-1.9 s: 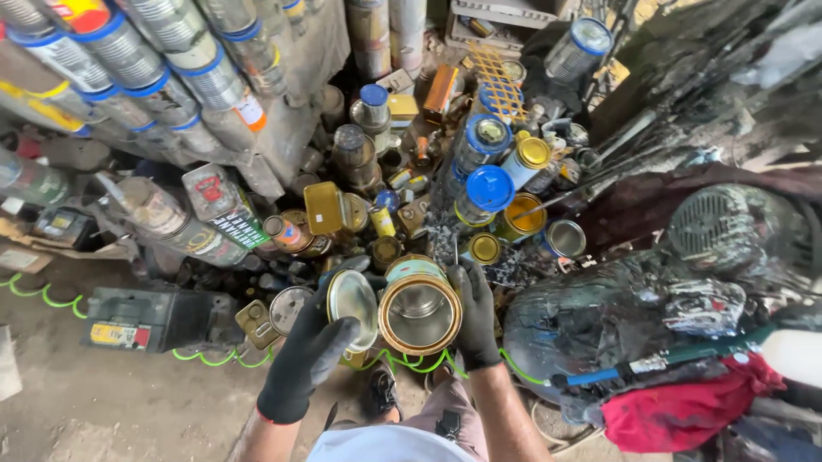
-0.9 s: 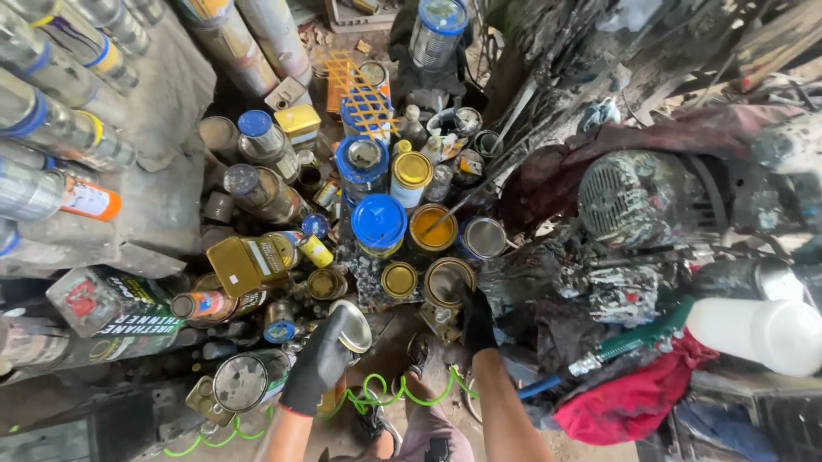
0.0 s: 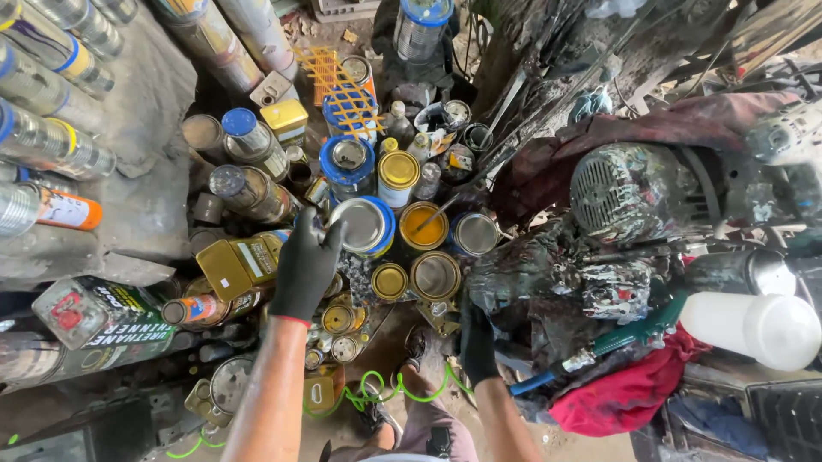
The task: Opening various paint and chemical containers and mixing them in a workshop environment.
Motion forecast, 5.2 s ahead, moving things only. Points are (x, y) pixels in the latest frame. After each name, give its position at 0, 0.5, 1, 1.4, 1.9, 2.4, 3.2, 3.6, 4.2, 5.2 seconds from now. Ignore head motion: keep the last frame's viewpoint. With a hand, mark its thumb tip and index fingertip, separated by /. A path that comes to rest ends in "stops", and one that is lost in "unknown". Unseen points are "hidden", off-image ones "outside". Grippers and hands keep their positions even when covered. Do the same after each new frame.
small can with gold lid: (389, 281) (389, 281) (389, 281) (389, 281) (374, 284) (369, 284) (372, 282) (370, 283) (366, 283) (423, 258)
yellow can of orange paint: (423, 226) (423, 226) (423, 226) (423, 226) (423, 226) (423, 226) (423, 226) (420, 224) (420, 221) (505, 257)
long metal stirring stick: (448, 205) (448, 205) (448, 205) (448, 205) (448, 205) (448, 205) (448, 205) (448, 205) (448, 205) (554, 227)
left hand: (343, 224)/(315, 207) (349, 256)/(339, 242) (394, 314)/(365, 269) (398, 298)/(374, 255) (389, 304)/(362, 262) (384, 299)/(354, 260) (385, 298)/(357, 260) (382, 298)/(355, 261) (375, 296)/(361, 266) (427, 283)/(408, 222)
right hand: (467, 303)/(455, 308) (481, 291)/(488, 272) (486, 238)/(489, 211) (447, 250)/(437, 229) (465, 163)/(469, 165) (462, 164)/(466, 161) (420, 208)/(441, 201) (395, 244)/(428, 216) (391, 241)/(435, 206) (485, 286)/(545, 235)

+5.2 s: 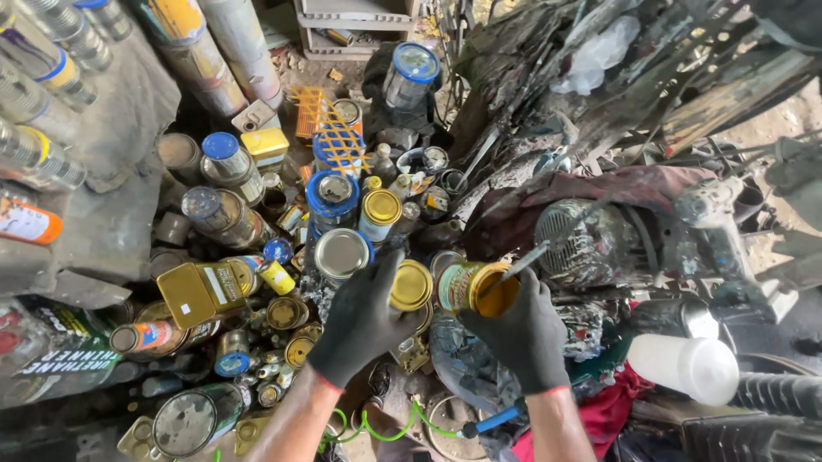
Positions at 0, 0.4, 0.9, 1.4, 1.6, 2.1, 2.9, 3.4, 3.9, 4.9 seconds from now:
open gold-rimmed mixing can: (407, 311) (407, 311) (407, 311) (423, 311) (415, 312) (397, 302) (382, 307) stops
small can with gold lid: (408, 285) (429, 258) (413, 258) (403, 254) stops
yellow can of orange paint: (480, 289) (492, 342) (474, 349) (467, 346) (458, 354) (432, 347) (306, 403) (304, 380) (335, 353) (336, 355)
long metal stirring stick: (524, 263) (587, 302) (562, 302) (530, 304) (525, 298) (496, 284) (309, 385) (348, 412) (400, 365) (402, 378)
left hand: (411, 309)/(398, 251) (416, 265)/(423, 244) (405, 261)/(407, 257) (424, 322)/(422, 275) (415, 340)/(419, 277) (389, 334)/(387, 282) (294, 424)/(276, 368) (281, 394)/(269, 361) (324, 371)/(298, 337) (321, 364)/(293, 333)
right hand: (463, 315)/(517, 270) (475, 367)/(526, 329) (461, 375)/(503, 338) (451, 374)/(491, 331) (447, 381)/(483, 335) (426, 379)/(463, 317) (302, 417)/(317, 352) (315, 404)/(311, 396) (343, 374)/(343, 368) (351, 384)/(343, 376)

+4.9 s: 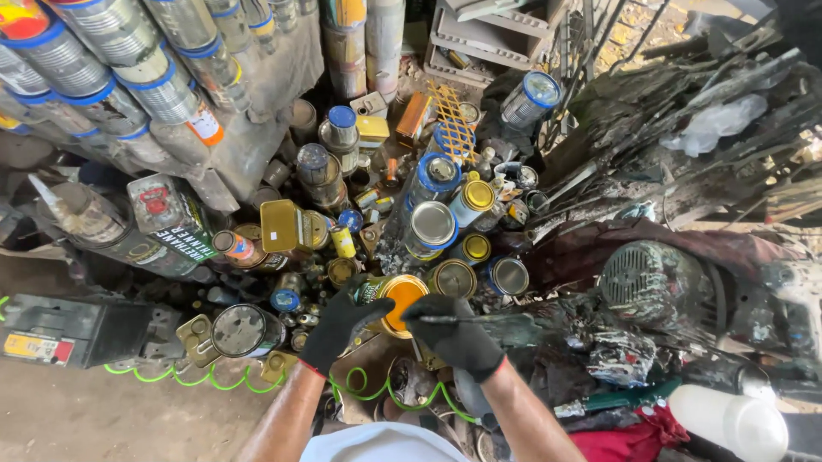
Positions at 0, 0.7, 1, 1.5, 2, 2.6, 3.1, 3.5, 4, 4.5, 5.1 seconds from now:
yellow can of orange paint: (398, 304) (396, 300) (397, 300) (395, 300) (396, 298) (401, 296) (411, 295) (411, 289) (400, 279) (401, 271) (412, 276)
long metal stirring stick: (470, 320) (467, 314) (469, 315) (468, 313) (473, 313) (477, 307) (482, 304) (479, 297) (474, 290) (477, 284) (488, 277)
left hand: (386, 305)/(367, 276) (385, 302)/(370, 276) (380, 302)/(367, 277) (381, 301)/(358, 274) (385, 298)/(363, 271) (389, 294)/(370, 270) (400, 292)/(391, 271) (400, 286)/(392, 264) (391, 279)/(381, 252) (394, 269)/(373, 248) (408, 277)/(383, 248)
right hand: (416, 320)/(412, 312) (416, 315)/(411, 306) (415, 312)/(412, 303) (414, 307)/(411, 299) (420, 306)/(415, 298) (422, 307)/(417, 301) (432, 306)/(428, 299) (428, 293)/(426, 292) (423, 287)/(419, 281) (425, 278)/(420, 272) (440, 277)/(435, 270)

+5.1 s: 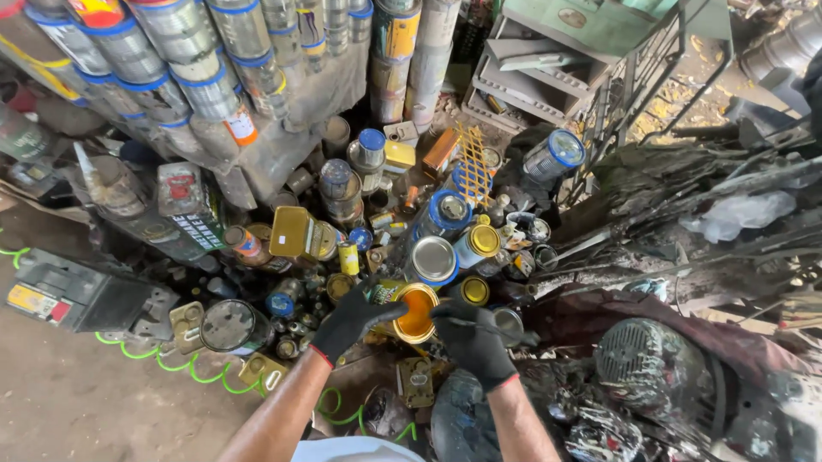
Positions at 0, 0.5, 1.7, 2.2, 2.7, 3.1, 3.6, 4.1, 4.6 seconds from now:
yellow can of orange paint: (408, 311) (428, 314) (438, 314) (435, 320) (432, 325) (444, 333) (441, 326) (436, 320) (441, 319)
long metal stirring stick: (483, 329) (505, 333) (517, 333) (503, 336) (508, 385) (465, 353) (466, 348) (537, 334) (545, 334)
left hand: (403, 312)/(386, 277) (424, 314)/(413, 278) (438, 316)/(426, 281) (429, 317)/(413, 289) (422, 324)/(410, 299) (441, 377)/(437, 303) (426, 361)/(431, 303) (420, 350)/(424, 303) (426, 345)/(428, 297)
right hand: (435, 319)/(431, 311) (457, 320)/(453, 314) (462, 325)/(456, 316) (455, 332)/(451, 326) (466, 353)/(460, 343) (478, 351)/(459, 345) (479, 342)/(457, 338) (495, 321)/(491, 319) (502, 323)/(500, 318)

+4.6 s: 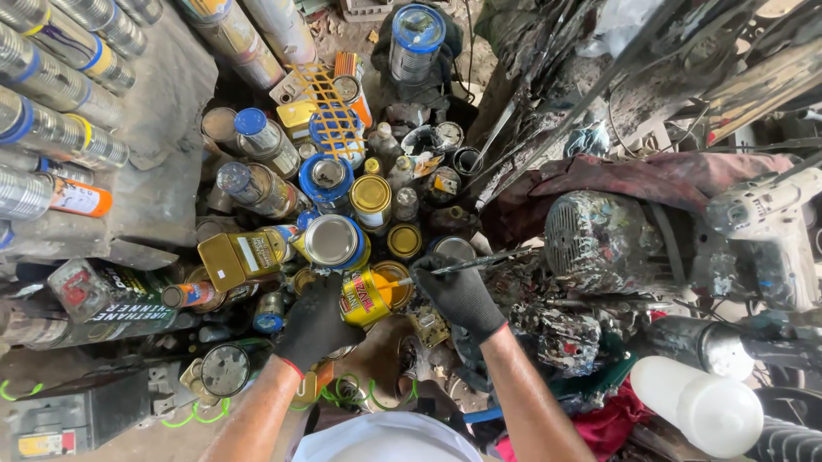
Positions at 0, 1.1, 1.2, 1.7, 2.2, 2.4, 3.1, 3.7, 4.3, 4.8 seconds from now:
yellow can of orange paint: (365, 296) (365, 299) (365, 299) (364, 299) (365, 298) (364, 298) (361, 300) (340, 315) (271, 329) (216, 374)
long metal stirring stick: (467, 264) (510, 280) (508, 281) (487, 288) (456, 289) (446, 298) (409, 308) (409, 280) (377, 303) (377, 303)
left hand: (361, 331)/(341, 282) (352, 336)/(339, 280) (352, 337)/(339, 279) (353, 337)/(338, 280) (357, 334)/(338, 279) (361, 334)/(339, 282) (364, 339)/(337, 292) (353, 344)/(336, 306) (286, 369)/(278, 321) (235, 427)/(223, 361)
right hand: (417, 277)/(415, 271) (429, 276)/(429, 269) (428, 277)/(428, 269) (417, 277)/(414, 270) (407, 279)/(406, 272) (406, 285)/(404, 278) (402, 288)/(401, 280) (413, 274)/(413, 282) (469, 289)/(467, 285) (483, 264)/(486, 262)

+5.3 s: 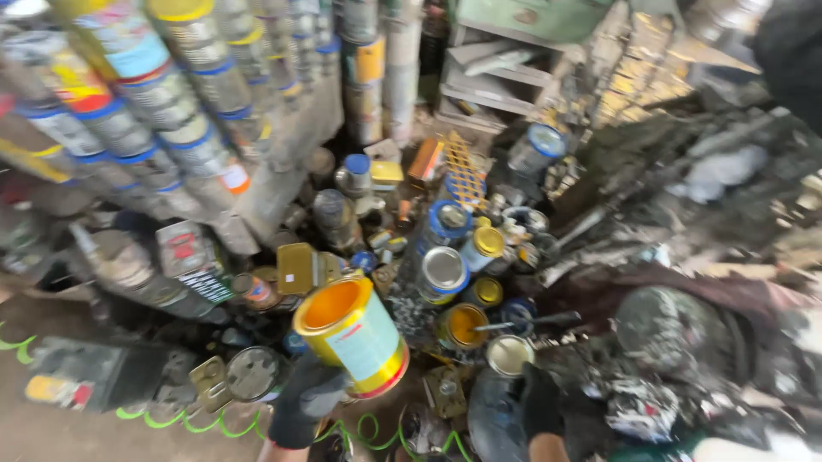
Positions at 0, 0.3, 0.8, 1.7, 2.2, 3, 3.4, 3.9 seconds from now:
yellow can of orange paint: (352, 338) (346, 342) (358, 335) (343, 341) (336, 341) (323, 342) (325, 383) (278, 412)
round silver can lid: (510, 355) (526, 359) (527, 363) (511, 318) (511, 318) (511, 318) (511, 318) hidden
small paint-stained brush: hidden hidden hidden hidden hidden (471, 264) (371, 327) (311, 373)
left hand: (328, 368)/(340, 339) (344, 381)/(347, 334) (359, 378)/(361, 338) (356, 380)/(346, 335) unknown
right hand: (529, 372)/(523, 375) (540, 379)/(536, 376) (540, 371)/(541, 372) (533, 251)/(539, 249) (527, 271)/(531, 260) (491, 273)/(483, 261) (383, 344)/(379, 335) (332, 381)/(323, 354)

